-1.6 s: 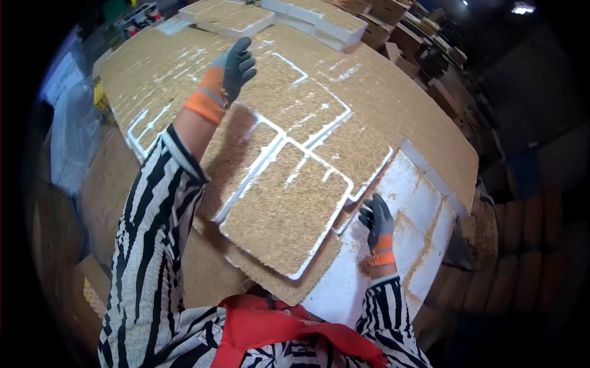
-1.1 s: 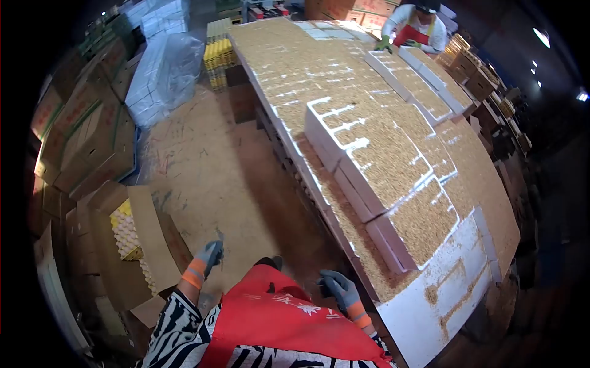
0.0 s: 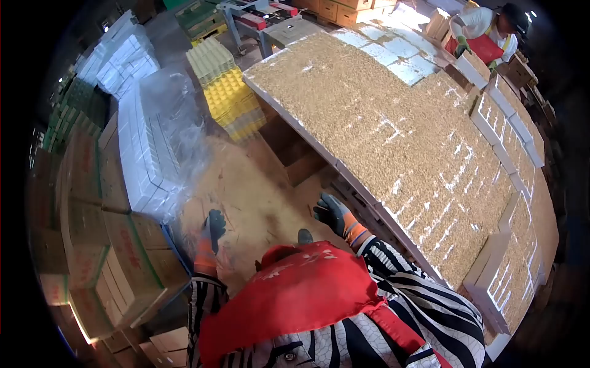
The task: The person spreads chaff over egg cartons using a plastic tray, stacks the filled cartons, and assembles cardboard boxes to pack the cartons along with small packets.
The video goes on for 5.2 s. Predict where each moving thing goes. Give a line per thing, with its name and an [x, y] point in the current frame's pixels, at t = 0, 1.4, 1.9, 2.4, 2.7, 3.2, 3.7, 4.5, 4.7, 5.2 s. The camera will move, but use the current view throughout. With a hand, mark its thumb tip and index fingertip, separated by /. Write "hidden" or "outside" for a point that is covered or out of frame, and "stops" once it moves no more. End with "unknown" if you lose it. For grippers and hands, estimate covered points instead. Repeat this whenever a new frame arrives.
white foam egg tray filled with chaff: [286, 78] [299, 42] [330, 41] [448, 136] [472, 140] [492, 240] stops
row of foam egg trays filled with chaff: [330, 124] [342, 83] [396, 102] [480, 207] [455, 196] stops
row of foam egg trays filled with chaff: hidden hidden hidden hidden hidden [379, 82] [379, 82] [374, 77] [372, 73] [386, 70]
left hand: [209, 212]/[217, 211] [285, 42]/[291, 48] [310, 37]/[319, 43] [441, 126]/[439, 130] [468, 127]/[465, 131] [500, 221]/[491, 197] [319, 28]/[309, 22] [313, 28]/[315, 32] [319, 25]/[320, 29] [322, 22]/[325, 28]
right hand: [327, 202]/[322, 196] [336, 81]/[346, 90] [384, 100]/[406, 114] [488, 237]/[500, 236] [498, 266]/[494, 268] [452, 256]/[447, 252] [392, 84]/[390, 86] [383, 68]/[390, 83] [385, 63]/[392, 75] [396, 57]/[409, 68]

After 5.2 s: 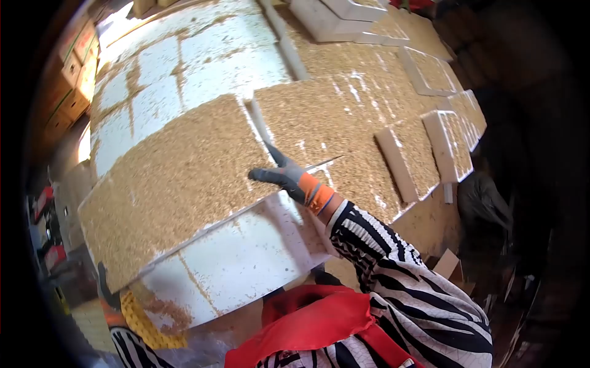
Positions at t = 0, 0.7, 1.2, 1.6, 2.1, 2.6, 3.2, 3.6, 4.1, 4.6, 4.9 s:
white foam egg tray filled with chaff: [118, 230] [320, 102] [358, 87] [430, 105] [437, 145] stops
row of foam egg trays filled with chaff: [207, 161] [393, 69] [397, 77] [400, 74] [400, 74] [400, 74] [400, 74] [400, 74] [400, 74] hidden hidden
white foam egg tray filled with chaff: [295, 120] [295, 120] [295, 120] [295, 120] [295, 120] [316, 127] [325, 108] [383, 57] [397, 45] [424, 71] [431, 89]
white foam egg tray filled with chaff: [358, 184] [358, 184] [358, 184] [358, 184] [358, 184] [358, 184] [364, 204] [477, 164] [477, 79] [470, 86] [470, 86]
left hand: [101, 265]/[108, 254] [336, 120]/[314, 121] [388, 90]/[356, 94] [465, 149]/[464, 126] [448, 167]/[432, 155] [314, 138]/[290, 138] [338, 148]/[308, 117] [385, 64]/[373, 59] [400, 42]/[390, 44] [428, 73]/[412, 68] [424, 94]/[399, 88]
right hand: [255, 175]/[262, 143] [467, 93]/[458, 78] [451, 86]/[446, 83] [505, 118]/[497, 106] [510, 161]/[503, 149] [410, 238]/[395, 244] [393, 243]/[394, 225] [506, 201]/[496, 189] [495, 99]/[485, 97] [481, 98]/[477, 90] [488, 165]/[488, 145]

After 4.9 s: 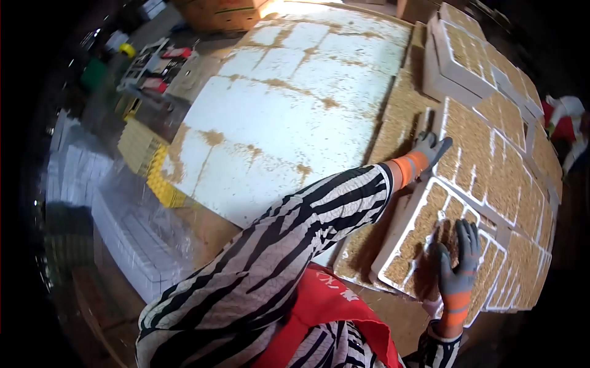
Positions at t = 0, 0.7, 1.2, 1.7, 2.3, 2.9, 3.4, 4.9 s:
white foam egg tray filled with chaff: [464, 150] [431, 137] [431, 137] [431, 137] hidden hidden hidden hidden
left hand: [441, 141]/[426, 128] [173, 144]/[165, 141] [173, 126]/[171, 120] [273, 139]/[281, 126] [361, 210]/[367, 189] [391, 330]/[397, 322] [480, 365]/[484, 360] unknown
right hand: [443, 250]/[458, 223] [214, 200]/[216, 185] [163, 175]/[162, 166] [294, 178]/[309, 174] [289, 299]/[301, 299] [368, 365]/[369, 361] outside unknown

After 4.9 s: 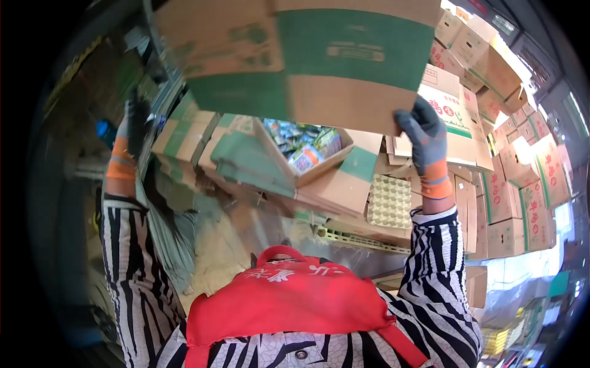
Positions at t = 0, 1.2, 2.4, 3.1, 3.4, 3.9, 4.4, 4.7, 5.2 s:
brown and green folding cardboard box: [300, 60] [220, 108] [361, 158] [361, 175] [394, 253] outside outside outside outside
small open cardboard box of packets: [302, 147] [362, 127] [288, 151] [287, 169] [327, 215] [395, 362] outside outside [513, 360]
stack of flattened cardboard boxes: [277, 170] [277, 170] [364, 175] [376, 217] [399, 294] [445, 346] outside outside outside
left hand: [132, 103]/[145, 101] [155, 83]/[165, 83] [235, 109]/[241, 118] [230, 127]/[233, 133] [294, 160]/[294, 162] [430, 330]/[426, 322] [465, 355]/[461, 349] [492, 364]/[488, 360] [520, 358]/[518, 355]
right hand: [403, 114]/[402, 96] [401, 149]/[408, 144] [365, 159]/[355, 164] [375, 207]/[366, 209] [378, 296]/[368, 293] outside outside outside outside

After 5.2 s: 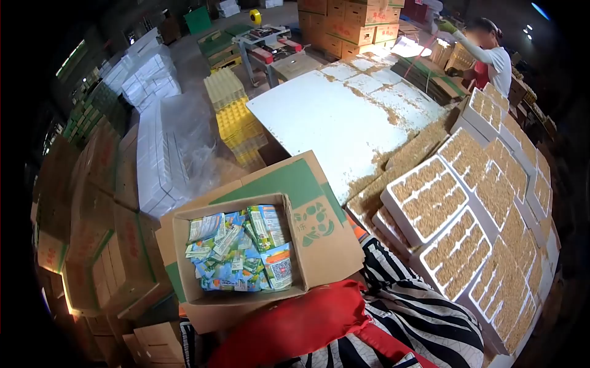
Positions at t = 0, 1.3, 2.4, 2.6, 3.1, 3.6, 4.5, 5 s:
brown and green folding cardboard box: [300, 198] [364, 111] [348, 35] [329, 51] [399, 77] [381, 44] [326, 37] [296, 50]
small open cardboard box of packets: [240, 250] [325, 88] [270, 78] [277, 91] [286, 99] [286, 68] [276, 75] [276, 75]
stack of flattened cardboard boxes: [327, 198] [367, 106] stops
left hand: [221, 241]/[225, 240] [306, 65]/[312, 64] [250, 86]/[250, 88] [259, 98]/[259, 100] [265, 103]/[264, 104] [270, 71]/[269, 68] [308, 50]/[313, 44] [298, 39]/[306, 35]
right hand: [339, 208]/[330, 215] [364, 120]/[377, 126] [338, 50]/[338, 55] [326, 63]/[329, 67] [391, 93]/[393, 97] [371, 70]/[374, 70] [324, 29]/[335, 33] [292, 32]/[305, 37]

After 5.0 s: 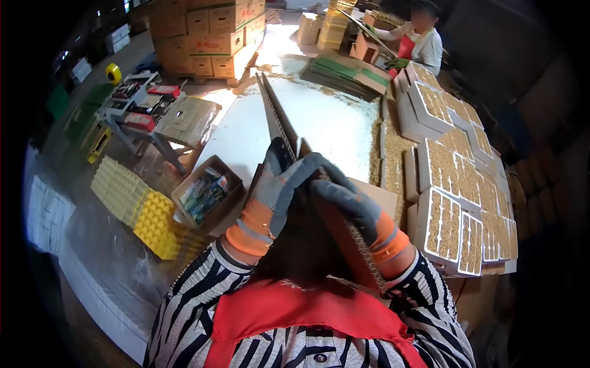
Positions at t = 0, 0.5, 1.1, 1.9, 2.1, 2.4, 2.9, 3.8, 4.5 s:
white foam egg tray filled with chaff: [442, 225] [442, 225] [442, 225] [442, 225] [442, 225] [451, 206] [452, 204] [343, 198] [318, 213]
brown and green folding cardboard box: [309, 198] [339, 178] [296, 263] [332, 192] [327, 188] [323, 182] [337, 186] [277, 230] [320, 220]
left hand: [303, 172]/[305, 148] [253, 118]/[260, 106] [298, 276]/[322, 219] [252, 166]/[260, 157] [277, 152]/[282, 140] [273, 153]/[278, 145] [301, 153]/[298, 138] [274, 159]/[284, 150] [226, 190]/[218, 183]
right hand: [325, 186]/[314, 161] [445, 203]/[441, 169] [360, 262]/[358, 240] [385, 250]/[390, 230] [399, 252]/[419, 223] [461, 228]/[455, 233] [465, 221]/[461, 227] [410, 216]/[401, 195] [362, 221]/[376, 214]

